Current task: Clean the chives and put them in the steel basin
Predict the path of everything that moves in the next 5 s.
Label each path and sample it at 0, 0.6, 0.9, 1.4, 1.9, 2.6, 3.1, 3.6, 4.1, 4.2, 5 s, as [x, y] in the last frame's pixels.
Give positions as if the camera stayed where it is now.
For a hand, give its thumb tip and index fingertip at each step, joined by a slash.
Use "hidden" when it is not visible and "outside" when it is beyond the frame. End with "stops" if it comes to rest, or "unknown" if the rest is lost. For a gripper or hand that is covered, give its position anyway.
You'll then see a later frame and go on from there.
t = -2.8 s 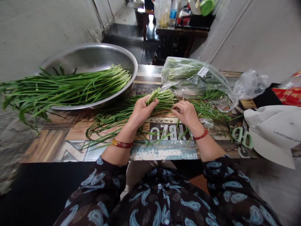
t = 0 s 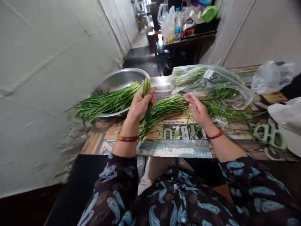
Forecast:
thick bunch of chives: [147, 100] [139, 85] [107, 87] [133, 110] [151, 120] [104, 86] [123, 95] hidden hidden hidden hidden
left hand: [156, 91]/[155, 95] [130, 50]/[139, 62] [62, 37]/[84, 63] [108, 66]/[110, 82] [151, 99]/[155, 106] [112, 80]/[115, 80] [131, 92]/[129, 87] [169, 105]/[171, 105] [168, 107]/[170, 108] [167, 107]/[170, 108] [169, 106]/[170, 111]
right hand: [189, 107]/[187, 95] [143, 106]/[143, 93] [176, 108]/[177, 107] [175, 109]/[174, 97] unknown

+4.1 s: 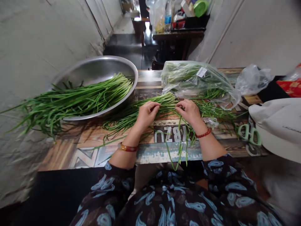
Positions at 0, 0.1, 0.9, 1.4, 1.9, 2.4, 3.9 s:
thin bunch of chives: hidden hidden [159, 109] [166, 108] [168, 109] [168, 112] [155, 110]
left hand: [159, 107]/[161, 107] [158, 106]/[161, 107] [162, 106]/[162, 111] [168, 112]/[165, 117] [165, 113]/[163, 117] [165, 113]/[166, 116] [156, 99]/[156, 105]
right hand: [177, 107]/[176, 108] [178, 106]/[177, 107] [172, 108]/[169, 109] [173, 107]/[170, 105] [181, 104]/[181, 106] [177, 108]/[176, 109] [164, 125]/[157, 115]

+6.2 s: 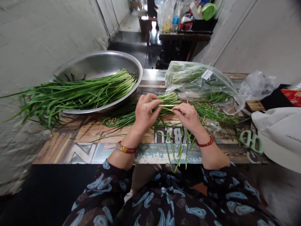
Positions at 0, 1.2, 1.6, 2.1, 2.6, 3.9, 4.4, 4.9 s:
thin bunch of chives: [163, 107] [167, 110] [167, 109] [166, 111] [169, 115] stops
left hand: [162, 105]/[164, 103] [165, 111]/[163, 114] [164, 110]/[163, 113] [166, 113]/[165, 115] [167, 115]/[166, 118] [168, 113]/[167, 113] stops
right hand: [174, 111]/[171, 112] [179, 104]/[178, 106] [174, 109]/[174, 110] [172, 112]/[171, 113] [175, 108]/[175, 112] [171, 111]/[171, 114] [176, 107]/[174, 108] [179, 105]/[179, 107]

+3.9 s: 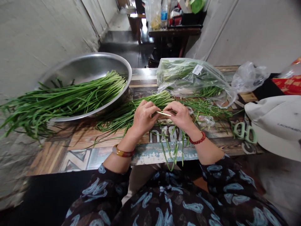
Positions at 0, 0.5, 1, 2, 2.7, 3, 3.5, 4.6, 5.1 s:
thin bunch of chives: [161, 113] [160, 113] [160, 114] [161, 115] [161, 115] [161, 115] [162, 115] [162, 114] [133, 100]
left hand: [161, 112]/[160, 113] [158, 112]/[159, 113] [160, 111]/[160, 113] [162, 113]/[162, 114] [161, 112]/[160, 114] [160, 112]/[160, 114] [161, 113]/[160, 114] [161, 113]/[158, 115] [135, 97]/[136, 99]
right hand: [163, 111]/[164, 114] [167, 106]/[166, 108] [171, 103]/[171, 105] [166, 107]/[166, 109] [165, 110]/[166, 110] [179, 98]/[178, 103] [162, 113]/[162, 113] [163, 110]/[164, 113] [172, 111]/[169, 110]

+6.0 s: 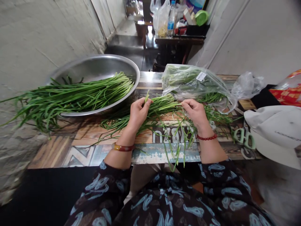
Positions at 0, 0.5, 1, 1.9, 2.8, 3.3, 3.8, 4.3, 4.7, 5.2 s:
thin bunch of chives: [145, 102] [152, 108] [152, 108] [143, 106] [148, 104] [148, 104] [157, 112] [159, 113] [158, 112] [162, 116]
left hand: [151, 101]/[153, 104] [162, 107]/[162, 113] [161, 106]/[160, 112] [151, 98]/[150, 101] [160, 105]/[158, 106] [158, 102]/[158, 106] [167, 116]/[162, 121] [169, 117]/[164, 121] [168, 117]/[163, 121] [171, 120]/[165, 124]
right hand: [182, 103]/[181, 106] [177, 107]/[174, 111] [183, 101]/[180, 106] [174, 123]/[179, 128] [177, 110]/[175, 111] [175, 108]/[173, 111] [183, 102]/[180, 107] [168, 113]/[169, 113] [185, 100]/[182, 106] [168, 117]/[167, 116]

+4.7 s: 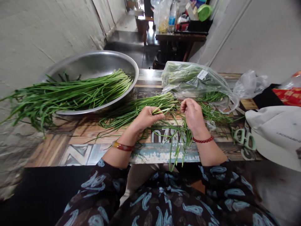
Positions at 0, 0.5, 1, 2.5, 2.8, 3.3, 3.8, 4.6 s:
thin bunch of chives: [157, 112] [160, 116] [134, 106] [146, 104] [143, 102] [152, 108] [155, 110] [156, 109]
single chive stalk: hidden hidden hidden hidden [166, 100] [169, 107] [166, 111] [167, 111]
left hand: [166, 117]/[161, 121] [169, 120]/[164, 124] [134, 101]/[137, 112] [156, 105]/[157, 103] [154, 101]/[154, 102] [164, 111]/[162, 112] [166, 115]/[161, 118] [166, 116]/[161, 117]
right hand: [184, 99]/[181, 105] [166, 116]/[166, 116] [186, 98]/[185, 101] [171, 104]/[170, 104] [175, 99]/[175, 100] [177, 100]/[176, 103] [169, 106]/[172, 106] [171, 107]/[172, 110]

